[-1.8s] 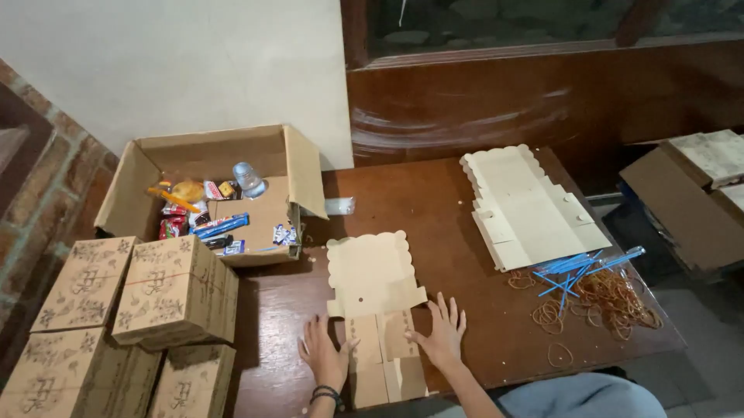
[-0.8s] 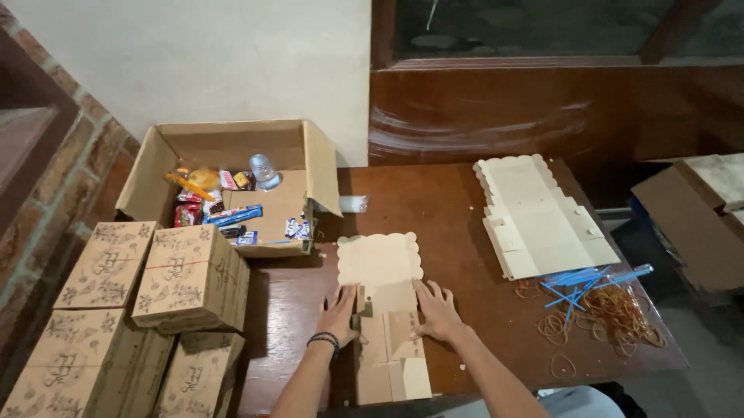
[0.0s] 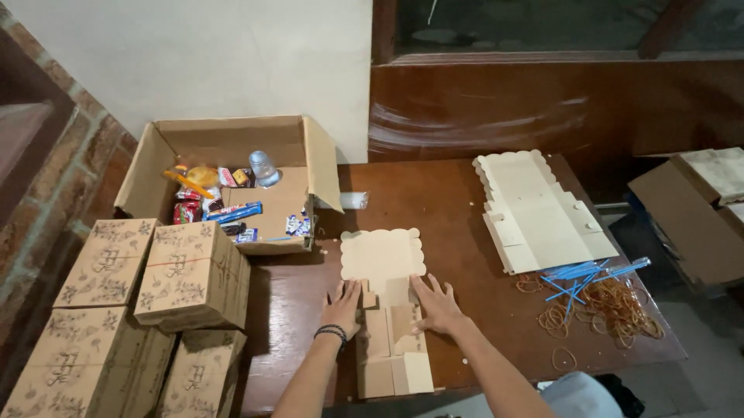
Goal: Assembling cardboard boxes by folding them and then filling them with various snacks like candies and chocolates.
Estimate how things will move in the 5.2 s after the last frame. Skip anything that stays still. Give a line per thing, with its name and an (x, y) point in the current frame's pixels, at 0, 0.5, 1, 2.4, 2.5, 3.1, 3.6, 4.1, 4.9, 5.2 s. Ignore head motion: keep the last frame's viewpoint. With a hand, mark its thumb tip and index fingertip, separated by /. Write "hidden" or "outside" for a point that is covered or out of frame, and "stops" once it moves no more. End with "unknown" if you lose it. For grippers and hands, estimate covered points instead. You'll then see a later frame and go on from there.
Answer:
left hand: (356, 324)/(358, 282) (355, 322)/(358, 284) (357, 323)/(360, 285) (366, 300)/(333, 285) (363, 303)/(332, 285) (364, 304)/(355, 275) (354, 293)/(360, 257) (352, 293)/(364, 263) (353, 287)/(360, 251) (360, 299)/(359, 267)
right hand: (414, 331)/(412, 277) (413, 331)/(411, 277) (413, 331)/(412, 283) (417, 303)/(436, 280) (417, 305)/(441, 277) (417, 303)/(415, 271) (416, 302)/(402, 256) (415, 303)/(402, 252) (415, 304)/(400, 249) (415, 304)/(408, 263)

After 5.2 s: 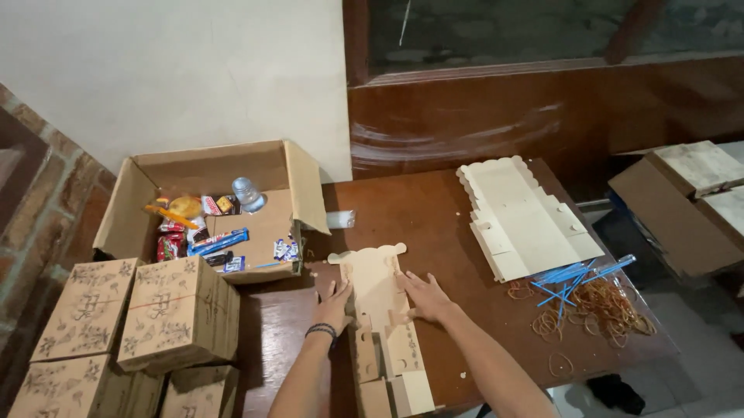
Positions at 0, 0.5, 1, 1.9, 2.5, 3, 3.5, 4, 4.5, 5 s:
left hand: (352, 317)/(350, 284) (346, 332)/(338, 313) (382, 412)/(363, 379) outside/(368, 372) (384, 403)/(365, 367) (372, 382)/(362, 376) (358, 387)/(362, 379) (373, 371)/(369, 376) (364, 369)/(364, 363) (360, 368)/(363, 364)
right hand: (407, 318)/(398, 277) (425, 327)/(420, 313) (419, 393)/(426, 360) (414, 415)/(415, 367) (417, 409)/(418, 361) (432, 384)/(417, 368) (440, 375)/(421, 368) (420, 360)/(441, 369) (421, 364)/(428, 341) (358, 398)/(365, 357)

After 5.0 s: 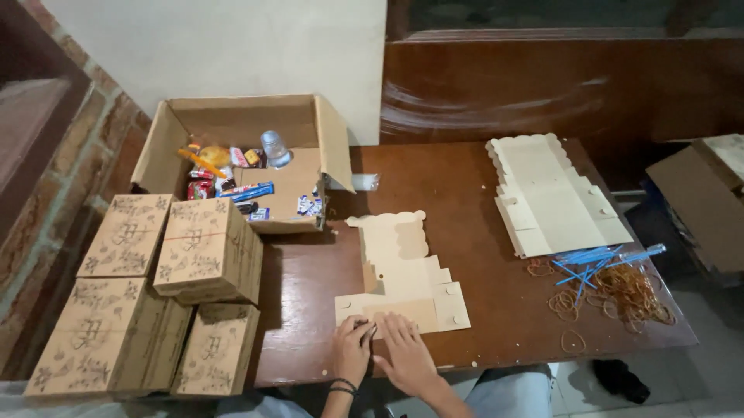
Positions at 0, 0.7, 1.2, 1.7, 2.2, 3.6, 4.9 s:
brown cardboard box blank with scalloped lid: (399, 286) (399, 286) (400, 283) (398, 284) (397, 282) (399, 279) (404, 325)
left hand: (372, 328)/(375, 326) (372, 329)/(375, 326) (374, 331)/(375, 332) (381, 329)/(378, 327) (377, 330)/(377, 321) (377, 328)/(376, 320) (362, 325)/(364, 315)
right hand: (369, 355)/(378, 319) (404, 336)/(419, 305) (369, 311)/(360, 293) (385, 288)/(384, 268) (395, 268)/(410, 242) (426, 244)/(427, 247) (460, 312)/(440, 302)

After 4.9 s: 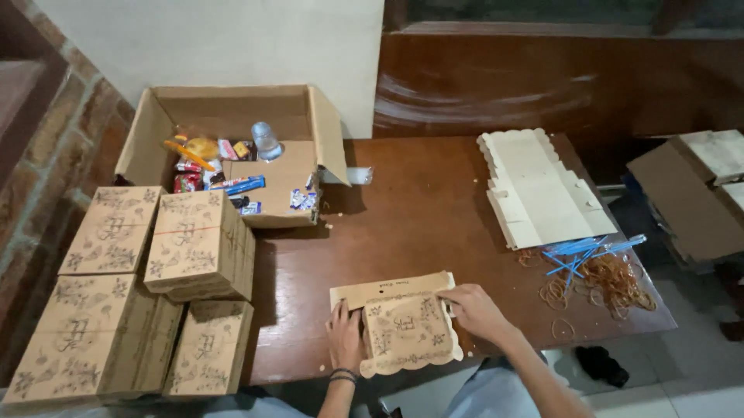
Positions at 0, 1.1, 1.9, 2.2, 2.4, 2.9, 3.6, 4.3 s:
black and silver wrapped snack bar: (239, 201) (239, 201) (287, 208) (308, 211) (323, 213) (364, 299) (340, 287) (307, 310)
left hand: (359, 320)/(360, 309) (333, 293)/(332, 280) (270, 213)/(243, 204) (277, 197)/(272, 193) (336, 244)/(326, 224) (386, 344)/(374, 318) (369, 309)/(361, 304) (381, 341)/(368, 308)
right hand: (458, 304)/(437, 295) (388, 303)/(391, 276) (388, 309)/(390, 277) (387, 310)/(390, 278) (388, 304)/(393, 275) (396, 305)/(395, 280) (404, 310)/(406, 282) (414, 391)/(412, 335)

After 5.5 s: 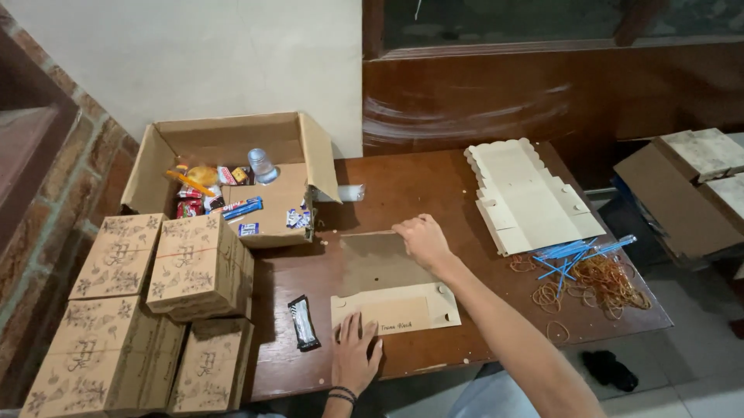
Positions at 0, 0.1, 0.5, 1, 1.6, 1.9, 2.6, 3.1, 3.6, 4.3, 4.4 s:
left hand: (381, 340)/(377, 324) (380, 339)/(376, 322) (377, 339)/(375, 323) (375, 337)/(374, 319) (374, 338)/(376, 324) (374, 338)/(374, 320) (382, 336)/(365, 325) (396, 354)/(373, 327) (375, 326)/(373, 325) (425, 327)/(416, 339) (424, 329)/(418, 343)
right hand: (412, 238)/(394, 231) (406, 244)/(392, 235) (406, 306)/(399, 295) (403, 312)/(395, 297) (408, 248)/(410, 221) (416, 256)/(424, 220) (441, 321)/(453, 310) (436, 321)/(463, 311) (441, 300)/(452, 317) (428, 326)/(437, 337) (425, 325)/(436, 339)

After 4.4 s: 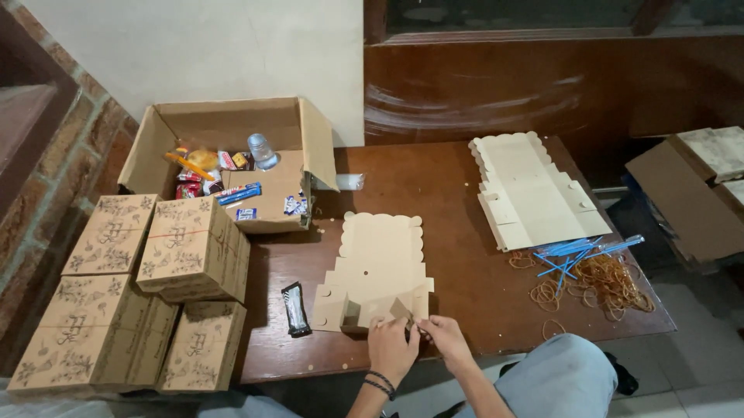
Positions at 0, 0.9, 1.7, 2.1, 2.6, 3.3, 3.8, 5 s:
left hand: (415, 323)/(409, 337) (412, 322)/(412, 325) (416, 324)/(419, 318) (412, 317)/(416, 313) (412, 319)/(414, 319) (411, 321)/(411, 319) (405, 312)/(406, 311) (363, 330)/(364, 351)
right hand: (418, 319)/(428, 334) (416, 315)/(426, 330) (422, 314)/(424, 329) (424, 315)/(422, 327) (424, 318)/(423, 332) (424, 319)/(422, 331) (412, 312)/(412, 306) (373, 343)/(376, 347)

